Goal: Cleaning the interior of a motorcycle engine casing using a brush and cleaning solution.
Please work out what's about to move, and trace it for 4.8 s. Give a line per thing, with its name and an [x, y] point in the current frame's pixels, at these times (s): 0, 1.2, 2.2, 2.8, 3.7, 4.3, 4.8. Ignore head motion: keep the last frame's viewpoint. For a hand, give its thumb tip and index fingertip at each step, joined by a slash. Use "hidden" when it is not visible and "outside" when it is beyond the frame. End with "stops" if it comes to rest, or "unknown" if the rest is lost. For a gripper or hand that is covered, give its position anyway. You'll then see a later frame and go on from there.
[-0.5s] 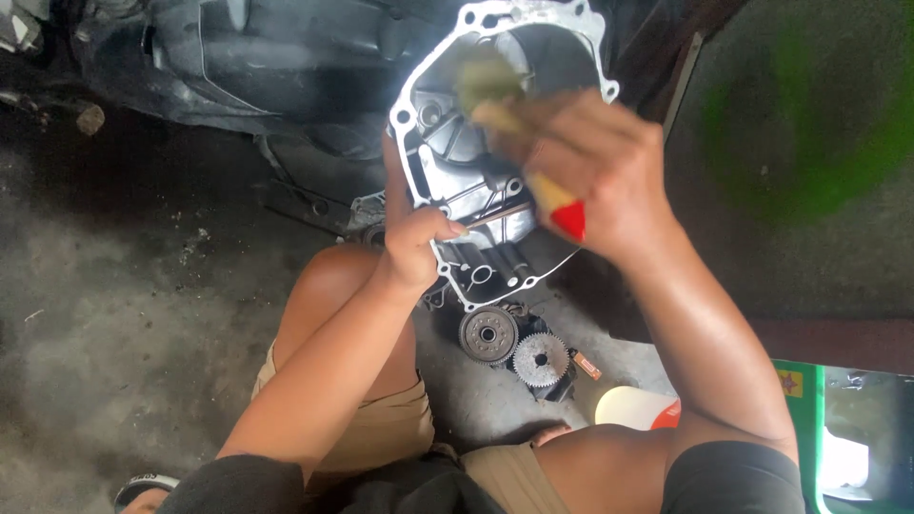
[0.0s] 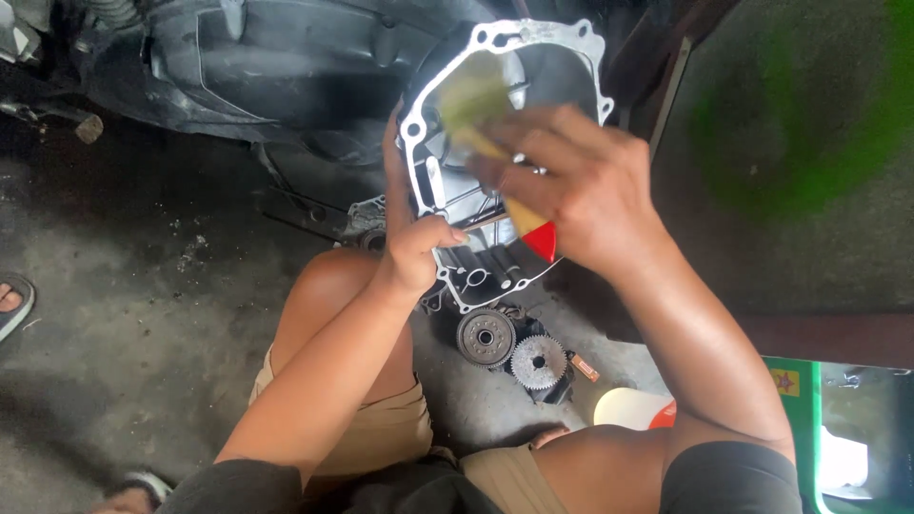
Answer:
silver engine casing: [497, 168] [506, 168] [498, 164] [497, 170] [448, 151] [454, 164] [477, 156]
wooden paintbrush with red tip: [500, 164] [548, 140] [521, 163] [571, 127] [754, 201] [562, 285] [467, 326]
left hand: [449, 238]/[418, 99] [454, 237]/[418, 99] [445, 235]/[399, 92] [447, 239]/[403, 96] [379, 222]/[410, 240] [381, 216]/[395, 229] [393, 221]/[409, 247]
right hand: [482, 158]/[474, 160] [541, 125]/[524, 124] [498, 161]/[491, 153] [533, 122]/[544, 106] [728, 203]/[768, 184] [555, 265]/[564, 241] [578, 216]/[592, 208]

